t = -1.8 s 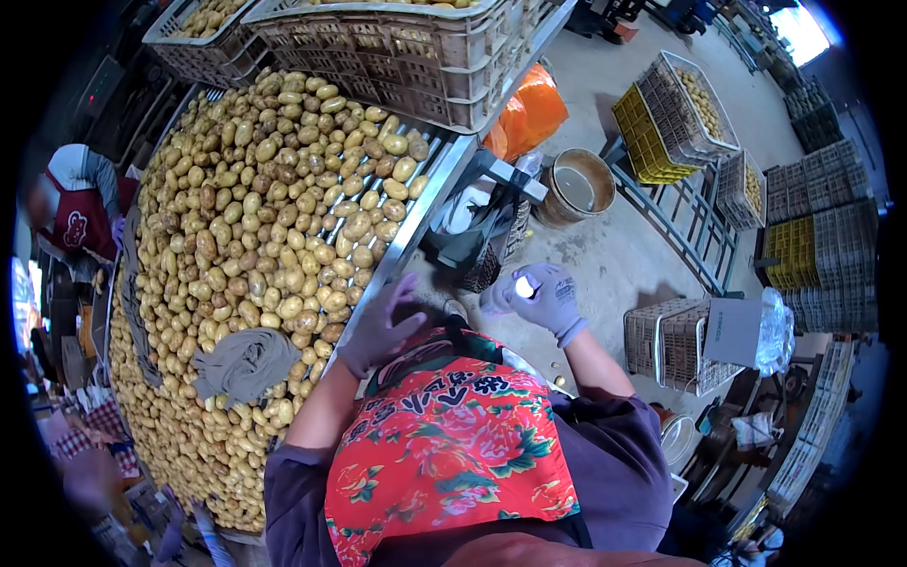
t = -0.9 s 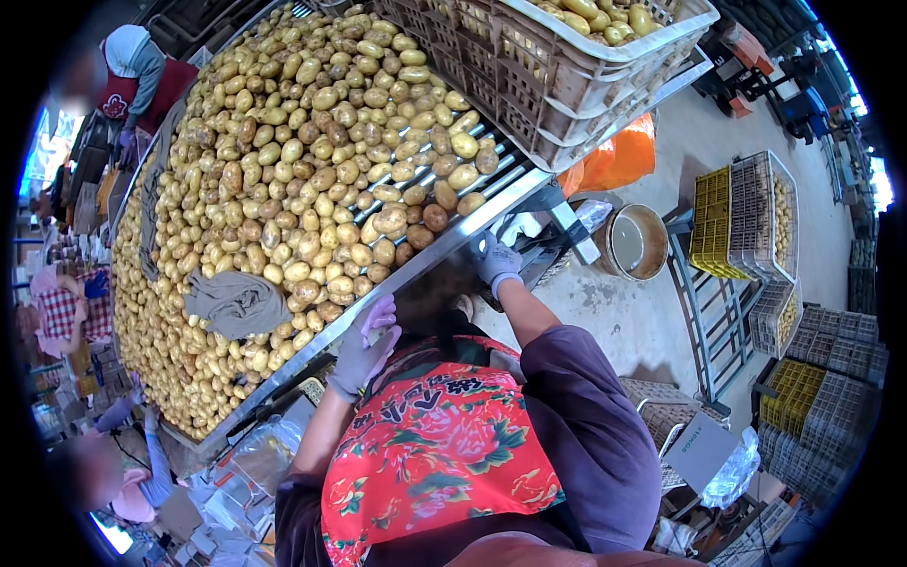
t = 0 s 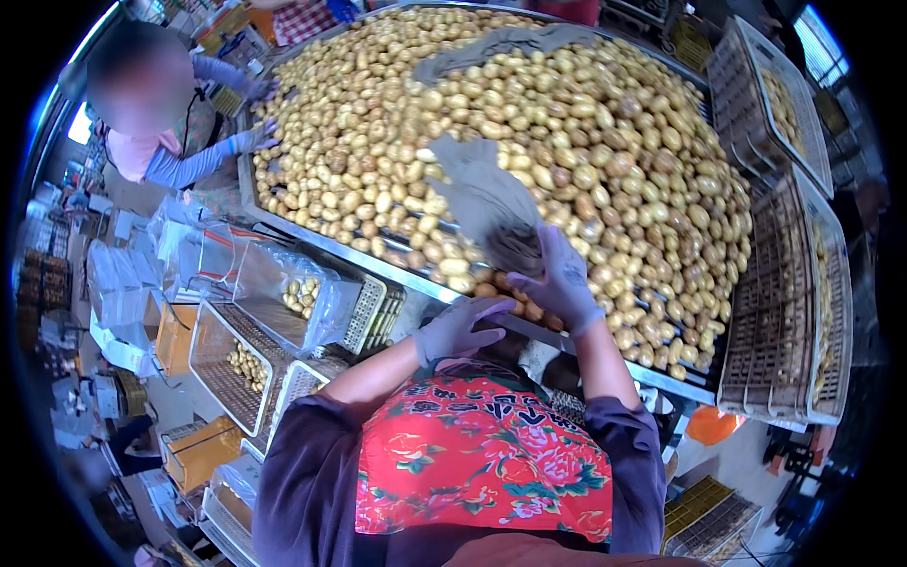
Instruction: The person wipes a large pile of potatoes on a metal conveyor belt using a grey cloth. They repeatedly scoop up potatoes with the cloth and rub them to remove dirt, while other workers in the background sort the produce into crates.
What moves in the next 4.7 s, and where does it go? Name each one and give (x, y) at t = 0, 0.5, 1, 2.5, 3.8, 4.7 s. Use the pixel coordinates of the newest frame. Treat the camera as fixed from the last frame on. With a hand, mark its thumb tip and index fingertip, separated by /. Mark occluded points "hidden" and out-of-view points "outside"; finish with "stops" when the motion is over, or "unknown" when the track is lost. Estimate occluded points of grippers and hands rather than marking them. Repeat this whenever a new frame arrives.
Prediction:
grey cloth: (490, 206) (474, 164) (433, 122) (347, 172) (398, 176) (391, 204)
left hand: (501, 338)/(514, 303) (399, 213)/(389, 154) (355, 108)/(356, 86) (331, 115)/(327, 95) (390, 157)/(405, 134) (375, 200)/(394, 178)
right hand: (516, 277)/(542, 225) (492, 148)/(507, 136) (486, 115)/(467, 80) (354, 181)/(343, 155) (427, 191)/(414, 170) (421, 227)/(418, 203)

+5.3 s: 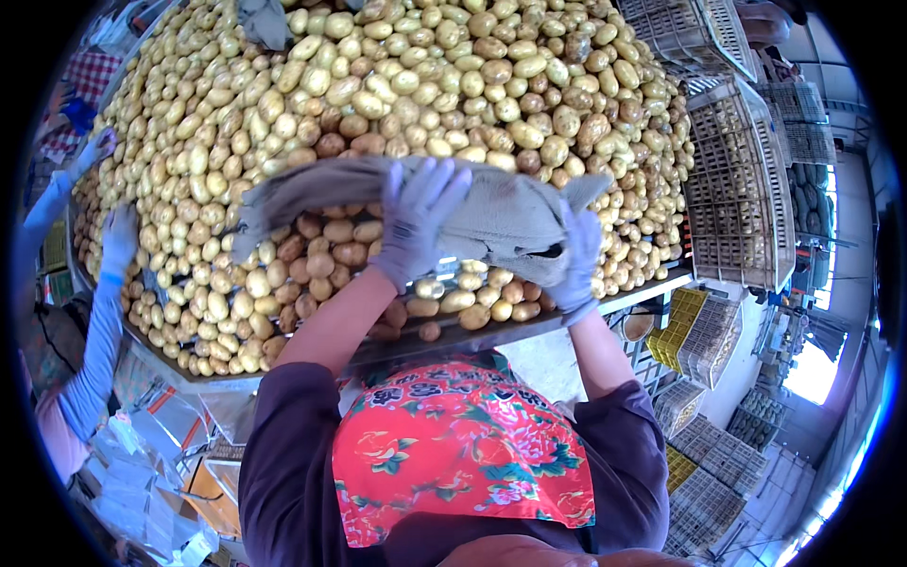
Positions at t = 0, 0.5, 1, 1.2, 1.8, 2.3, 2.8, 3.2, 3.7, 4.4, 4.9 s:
grey cloth: (461, 206) (424, 184) (468, 195) (526, 221) (478, 251) (480, 262) (580, 172) (497, 121) (462, 154) (476, 232) (488, 202)
left hand: (447, 216)/(465, 177) (422, 215)/(430, 169) (426, 200)/(426, 169) (517, 226)/(540, 196) (486, 304)/(484, 274) (496, 312)/(494, 280) (411, 209)/(378, 181) (439, 97)/(418, 59) (418, 169)/(417, 124) (445, 251)/(441, 212) (451, 217)/(446, 185)
right hand: (521, 256)/(561, 204) (487, 210)/(473, 175) (519, 212)/(504, 183) (589, 248)/(594, 206) (544, 280)/(530, 257) (544, 302)/(536, 275) (671, 221)/(658, 180) (530, 150)/(534, 123) (491, 190)/(490, 148) (494, 259)/(482, 228) (512, 243)/(506, 209)

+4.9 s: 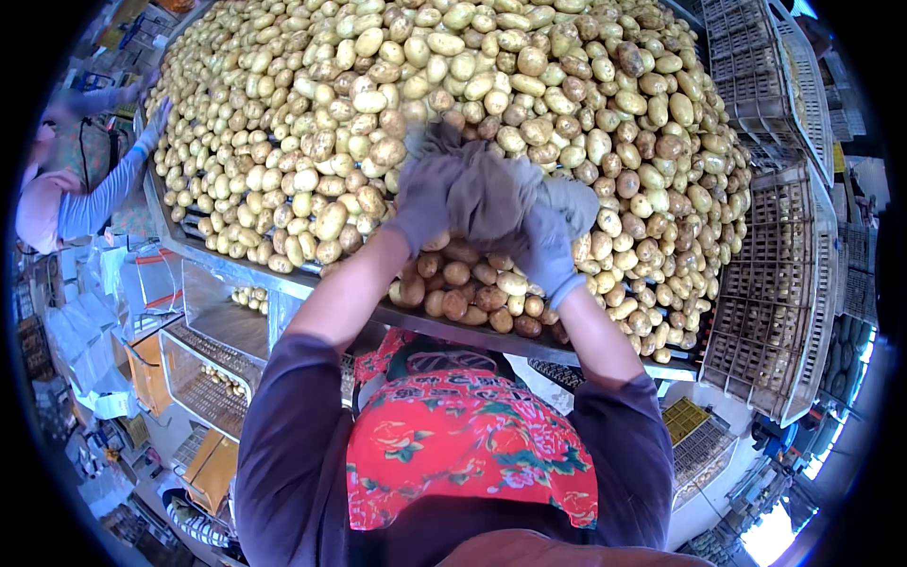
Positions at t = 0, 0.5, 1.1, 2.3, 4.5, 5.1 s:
grey cloth: (493, 191) (499, 58) (489, 80) (354, 45) (313, 65) (318, 93)
left hand: (454, 195)/(461, 163) (476, 57)/(477, 25) (481, 79)/(477, 42) (314, 77)/(316, 46) (298, 21)/(290, 9) (314, 60)/(305, 36)
right hand: (500, 239)/(506, 203) (489, 89)/(500, 61) (474, 98)/(493, 76) (325, 69)/(339, 49) (330, 121)/(330, 89) (345, 136)/(343, 110)

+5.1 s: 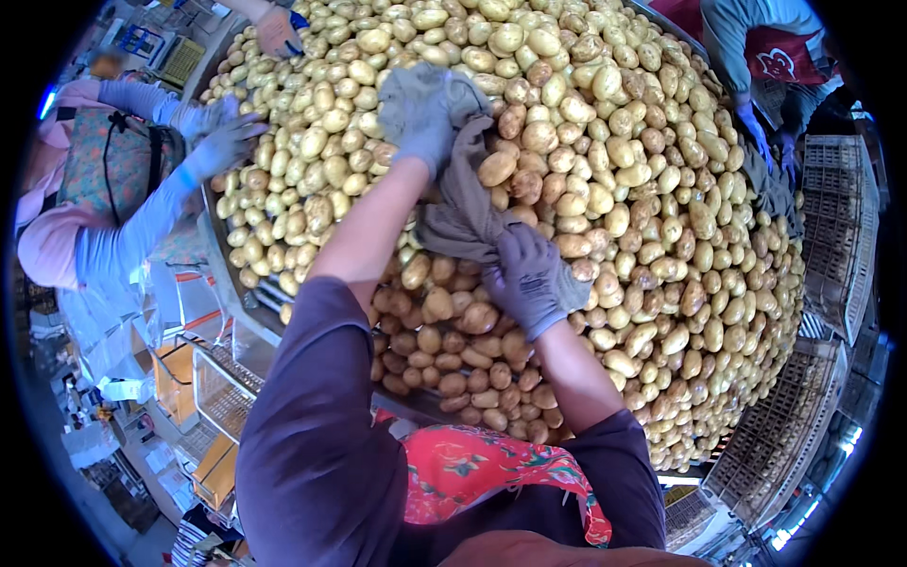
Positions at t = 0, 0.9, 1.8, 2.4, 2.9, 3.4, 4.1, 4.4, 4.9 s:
grey cloth: (462, 191) (565, 195) (447, 192) (432, 211) (413, 193) (433, 235) (460, 288) (672, 428) (616, 318)
left hand: (452, 132)/(443, 93) (570, 193)/(587, 149) (375, 210)/(369, 180) (373, 239)/(369, 199) (370, 174)/(367, 134) (403, 224)/(411, 192) (367, 264)/(372, 245) (572, 451)/(596, 418) (575, 328)/(604, 304)
right hand: (495, 268)/(499, 237) (582, 262)/(615, 234) (528, 300)/(538, 265) (456, 312)/(447, 284) (482, 260)/(477, 229) (455, 316)/(437, 288) (488, 361)/(480, 335) (692, 459)/(726, 425) (627, 344)/(633, 320)

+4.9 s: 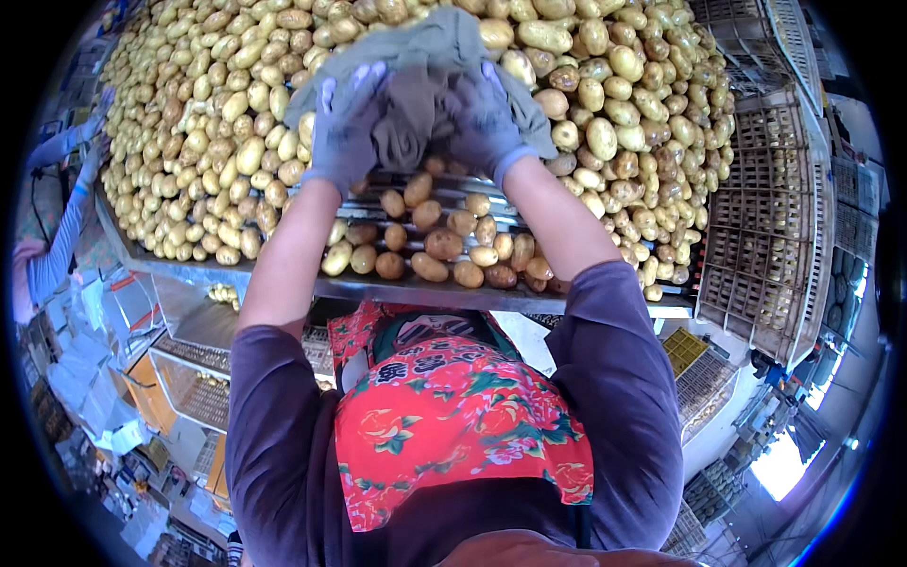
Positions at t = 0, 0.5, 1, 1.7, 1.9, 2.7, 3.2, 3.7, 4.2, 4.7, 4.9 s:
grey cloth: (418, 96) (431, 196) (413, 205) (377, 181) (390, 190) (399, 128) (375, 173) stops
oblong brownish potato: hidden hidden hidden hidden hidden hidden hidden hidden (294, 133) (448, 182) (534, 274)
pair of blemished potatoes: hidden hidden hidden hidden hidden hidden hidden hidden hidden (475, 215) (548, 307)
left hand: (375, 127)/(389, 85) (376, 268)/(392, 234) (263, 301)/(272, 239) (376, 247)/(372, 202) (352, 168)/(353, 147) (354, 157)/(370, 123) (312, 181)/(326, 131) (391, 124)/(385, 110) (269, 119)/(299, 103) (447, 191)/(468, 145) (516, 300)/(542, 252)
right hand: (456, 122)/(439, 89) (452, 276)/(435, 249) (573, 245)/(541, 185) (417, 246)/(401, 227) (451, 185)/(439, 153) (443, 186)/(432, 156) (378, 48)/(380, 5) (388, 54)/(383, 18) (341, 58)/(367, 47) (501, 199)/(457, 163) (569, 307)/(545, 267)

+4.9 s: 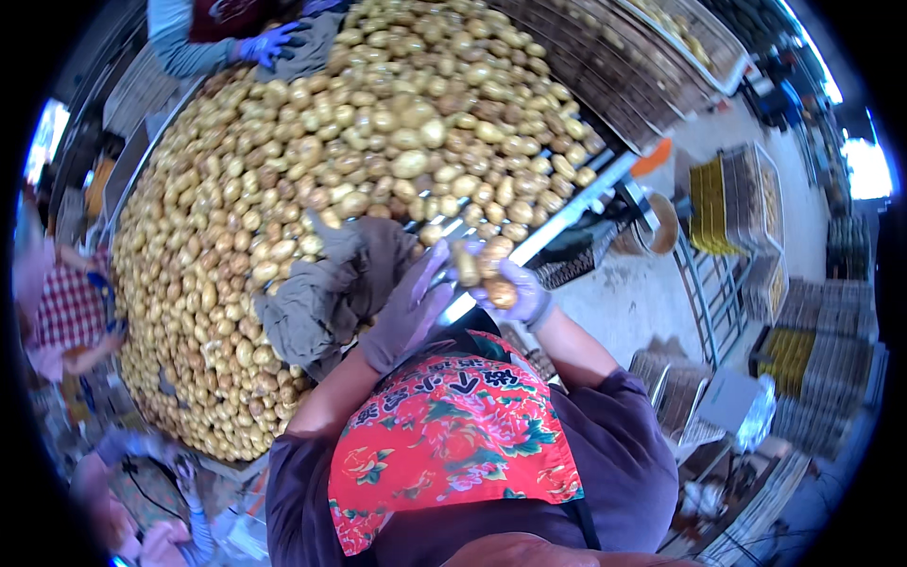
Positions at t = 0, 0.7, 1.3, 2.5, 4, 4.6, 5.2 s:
oval yellow potato: hidden hidden hidden hidden (374, 294) (323, 332) (360, 447)
oval yellow potato: hidden hidden hidden hidden (389, 144) (300, 307) (334, 436)
left hand: (447, 291)/(442, 248) (471, 293)/(473, 266) (425, 289)/(422, 266) (484, 271)/(489, 255) (357, 272)/(377, 256) (271, 320)/(296, 276) (321, 454)/(322, 416)
right hand: (508, 260)/(471, 252) (585, 315)/(582, 306) (519, 113)/(521, 113) (584, 375)/(584, 372) (381, 179)/(392, 145) (331, 288)/(298, 263) (360, 334)/(341, 327)

